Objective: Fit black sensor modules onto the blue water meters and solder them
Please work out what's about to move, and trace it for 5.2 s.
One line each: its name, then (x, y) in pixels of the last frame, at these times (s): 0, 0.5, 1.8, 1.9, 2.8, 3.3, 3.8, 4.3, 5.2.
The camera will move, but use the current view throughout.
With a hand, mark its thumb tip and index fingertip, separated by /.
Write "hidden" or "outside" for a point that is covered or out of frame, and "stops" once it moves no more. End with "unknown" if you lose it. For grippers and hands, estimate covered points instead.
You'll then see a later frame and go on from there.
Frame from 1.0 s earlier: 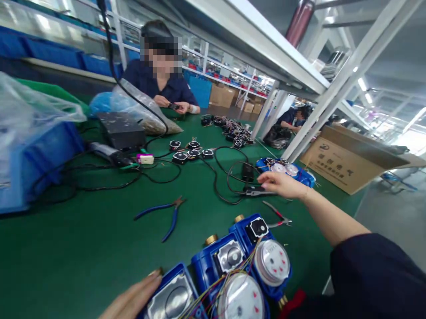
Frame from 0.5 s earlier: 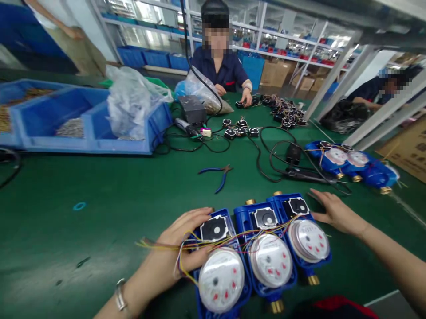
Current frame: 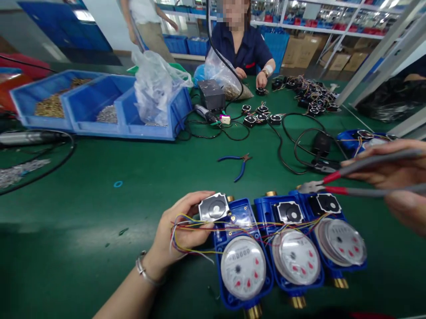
red and grey cutting pliers: (290, 193) (239, 195) (240, 200) (240, 200) hidden hidden hidden hidden (254, 170)
black sensor module with colored wires: (214, 208) (211, 219) (212, 219) (212, 219) (208, 211) (228, 182) (257, 162) (264, 169) (255, 199)
left hand: (215, 225)/(213, 198) (206, 233)/(205, 206) (208, 230)/(206, 204) (208, 232)/(206, 204) (209, 225)/(204, 200) (221, 226)/(215, 186) (228, 228)/(242, 214) (278, 253)/(267, 209) (253, 245)/(245, 229)

